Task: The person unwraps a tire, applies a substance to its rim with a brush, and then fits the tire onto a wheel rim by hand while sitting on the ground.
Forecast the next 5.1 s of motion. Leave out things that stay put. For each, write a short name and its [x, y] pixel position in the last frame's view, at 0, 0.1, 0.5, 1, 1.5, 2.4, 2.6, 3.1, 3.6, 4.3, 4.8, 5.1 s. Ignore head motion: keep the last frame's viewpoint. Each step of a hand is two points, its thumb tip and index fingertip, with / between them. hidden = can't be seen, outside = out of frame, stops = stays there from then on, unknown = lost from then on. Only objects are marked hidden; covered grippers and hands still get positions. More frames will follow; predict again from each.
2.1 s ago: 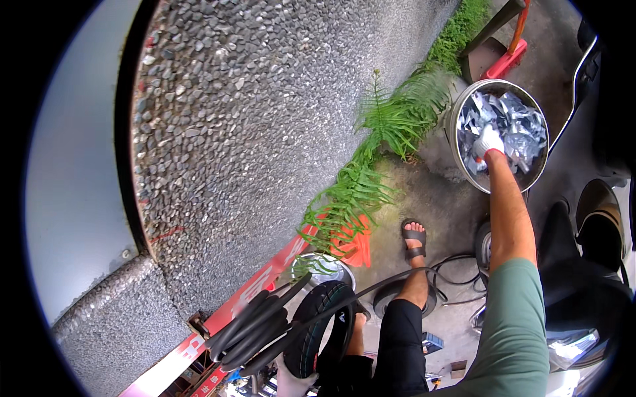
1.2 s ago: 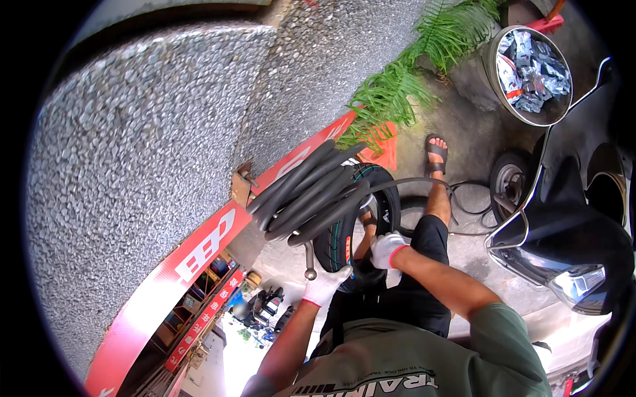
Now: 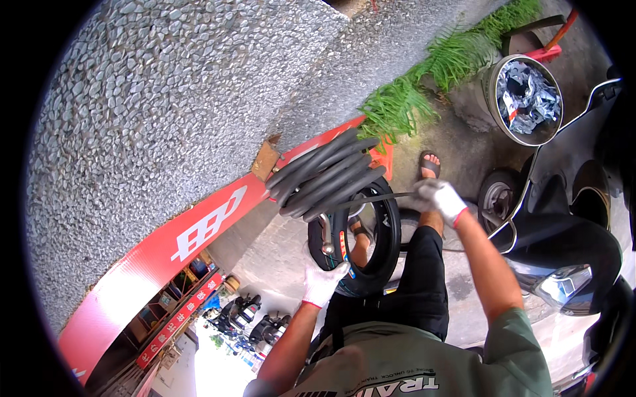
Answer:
black scooter tire: [355, 236] [354, 239] [349, 241] [338, 234] [355, 234] [345, 236] [341, 237] [349, 242] [410, 266] [620, 229] hidden [629, 202]
left hand: [348, 266]/[321, 243] [346, 267]/[316, 245] [339, 272]/[310, 249] [332, 267]/[303, 244] [341, 268]/[323, 245] [343, 270]/[314, 244] [334, 263]/[307, 238] [315, 251]/[300, 242] [335, 254]/[364, 256] [472, 115]/[501, 116] [522, 72]/[543, 88] [621, 114]/[566, 27]
right hand: [422, 191]/[416, 189] [381, 221]/[377, 218] [343, 191]/[349, 192] [351, 239]/[353, 234] [505, 120]/[510, 118] [365, 240]/[374, 229] [450, 167]/[456, 162] [417, 206]/[425, 201] [482, 227]/[471, 230] unknown

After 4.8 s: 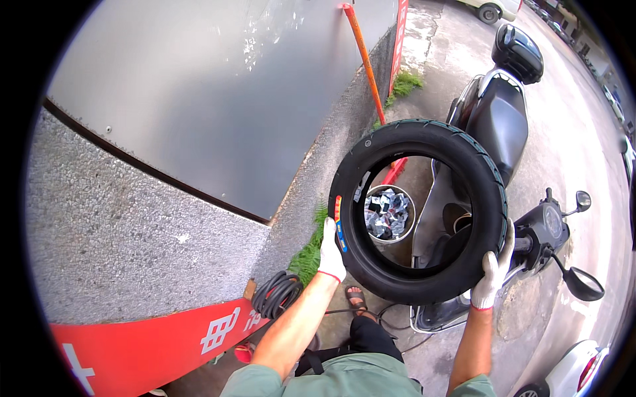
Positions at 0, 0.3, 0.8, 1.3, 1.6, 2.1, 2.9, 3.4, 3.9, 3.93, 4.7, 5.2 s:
black scooter tire: [417, 211] [403, 212] [417, 192] [399, 212] [398, 209] [382, 235] [296, 320] outside outside outside outside outside
left hand: [327, 218]/[346, 214] [342, 207]/[330, 192] [348, 204]/[333, 173] [310, 225]/[323, 218] [304, 223]/[322, 215] [349, 282]/[300, 236] outside/[218, 382] outside outside outside outside outside
right hand: [492, 254]/[508, 221] [475, 254]/[471, 238] [482, 237]/[472, 226] [477, 236]/[485, 218] [481, 247]/[490, 220] [455, 244]/[438, 237] [327, 247]/[314, 254] [265, 330]/[263, 336] [247, 393]/[255, 395] [249, 394]/[256, 395] [262, 367]/[268, 365] [255, 336]/[266, 333]

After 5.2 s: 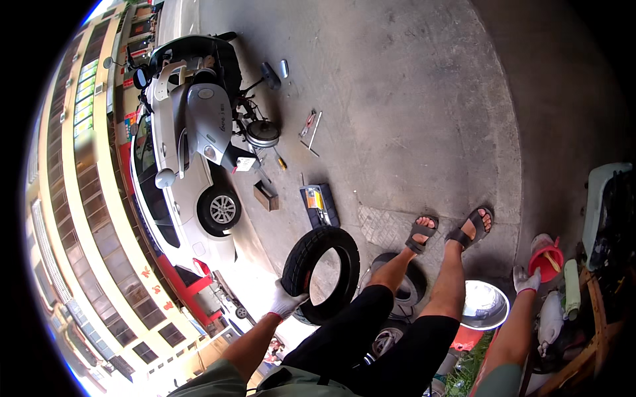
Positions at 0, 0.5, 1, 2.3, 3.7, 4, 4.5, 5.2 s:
black scooter tire: [321, 275] [317, 273] [286, 207] [265, 129] [271, 171] [268, 167] [268, 146] [270, 131]
small red bucket: [545, 260] [549, 242] [463, 123] [280, 42] stops
wooden-handled brush: [552, 261] [554, 232] [461, 109] [273, 41] [271, 46] stops
red-handled pliers: [308, 123] [308, 123] [308, 123] [308, 123] [299, 146] [292, 145] stops
metal T-handle wrench: [315, 132] [315, 132] [315, 132] [315, 132] [300, 148] [292, 144] stops
left hand: [309, 295]/[284, 278] [304, 296]/[287, 287] [284, 228]/[273, 225] [266, 142]/[256, 143] [269, 182]/[261, 189] [264, 177]/[257, 186] [265, 156]/[258, 163] [264, 140]/[255, 147]
right hand: [540, 264]/[526, 266] [548, 264]/[552, 262] [496, 146]/[504, 136] [289, 29]/[291, 32] [320, 139]/[317, 138] [315, 142]/[313, 140] [328, 135]/[329, 139] [282, 47]/[279, 46]

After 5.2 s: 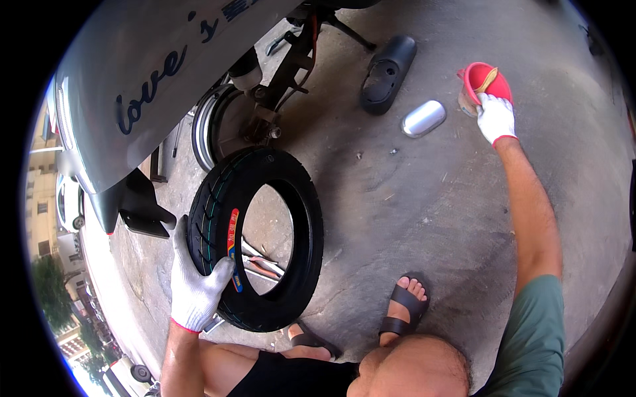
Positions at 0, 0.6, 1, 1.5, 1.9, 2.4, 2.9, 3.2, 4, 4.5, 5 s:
black scooter tire: [255, 238] [251, 241] [248, 240] [244, 241] [241, 245] [236, 248] [237, 247] [239, 243] [237, 246] [237, 243] [287, 250]
wooden-handled brush: [487, 82] [482, 90] [483, 91] [502, 91] [328, 182] [318, 206] [260, 205] [268, 185] [292, 267] [313, 259] [486, 116]
left hand: [223, 264]/[183, 219] [226, 268]/[184, 230] [223, 266]/[184, 230] [219, 260]/[180, 228] [212, 247]/[182, 225] [212, 250]/[180, 228] [205, 242]/[179, 223] [200, 240]/[179, 221] [194, 242]/[176, 222] [200, 243]/[178, 219] [247, 304]/[227, 248]
right hand: [479, 108]/[479, 97] [491, 82]/[490, 70] [496, 78]/[496, 66] [511, 84]/[507, 83] [362, 172]/[352, 173] [331, 201]/[326, 200] [279, 205]/[271, 198] [280, 187]/[272, 180] [313, 247]/[308, 256] [319, 265]/[317, 262] [513, 121]/[505, 114]

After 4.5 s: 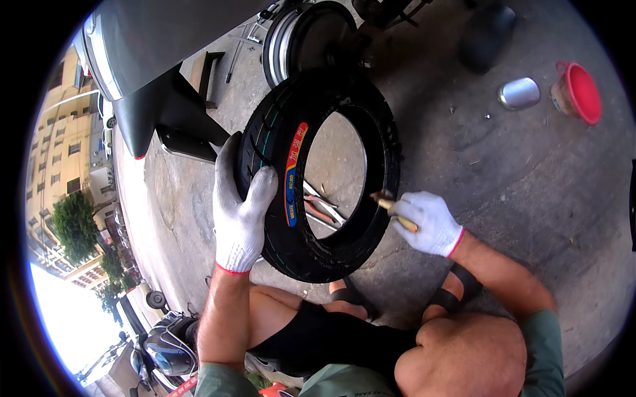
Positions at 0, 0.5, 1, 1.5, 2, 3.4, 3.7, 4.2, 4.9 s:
black scooter tire: [318, 175] [395, 196] [360, 213] [351, 189] [339, 195] [336, 190] [338, 193] stops
wooden-handled brush: [395, 210] [590, 118] [577, 86] [502, 147] [416, 210] [358, 234] [358, 219] [415, 222] [448, 147]
left hand: [269, 168]/[239, 136] [331, 260]/[313, 179] [283, 214]/[246, 173] [310, 202]/[279, 133] [307, 194]/[281, 127] [280, 174]/[263, 129] [289, 178]/[270, 129] [286, 180]/[269, 130] [289, 174]/[269, 126]
right hand: [398, 218]/[398, 214] [609, 135]/[603, 124] [572, 86]/[571, 86] [517, 151]/[507, 145] [423, 217]/[424, 211] [388, 208]/[380, 217] [400, 197]/[386, 207] [422, 221]/[423, 219] [452, 160]/[452, 153]

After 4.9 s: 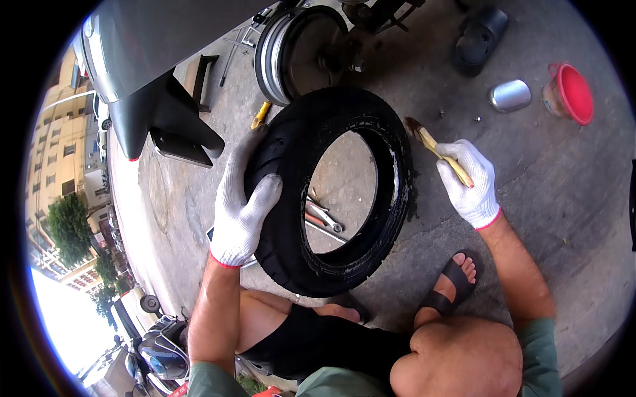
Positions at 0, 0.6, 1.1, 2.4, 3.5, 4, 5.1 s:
black scooter tire: [329, 192] [337, 194] [325, 195] [322, 205] [320, 202] [312, 240] [266, 251]
wooden-handled brush: [437, 150] [371, 144] [590, 103] [578, 91] stops
silver scooter wheel rim: [301, 55] [301, 55] [301, 55] [301, 55] [301, 55] [301, 55] [302, 75]
small metal bolt: [478, 119] [478, 119] [478, 119] [490, 110] [489, 87] hidden hidden
left hand: [278, 177]/[259, 130] [274, 170]/[255, 131] [284, 185]/[260, 139] [275, 209]/[252, 164] [286, 215]/[255, 165] [306, 257]/[252, 197] [262, 268]/[214, 226]
right hand: [442, 163]/[442, 156] [397, 139]/[384, 134] [594, 110]/[595, 104] [494, 124]/[489, 116] [487, 93]/[487, 83] [342, 105]/[345, 103] [308, 86]/[321, 79]

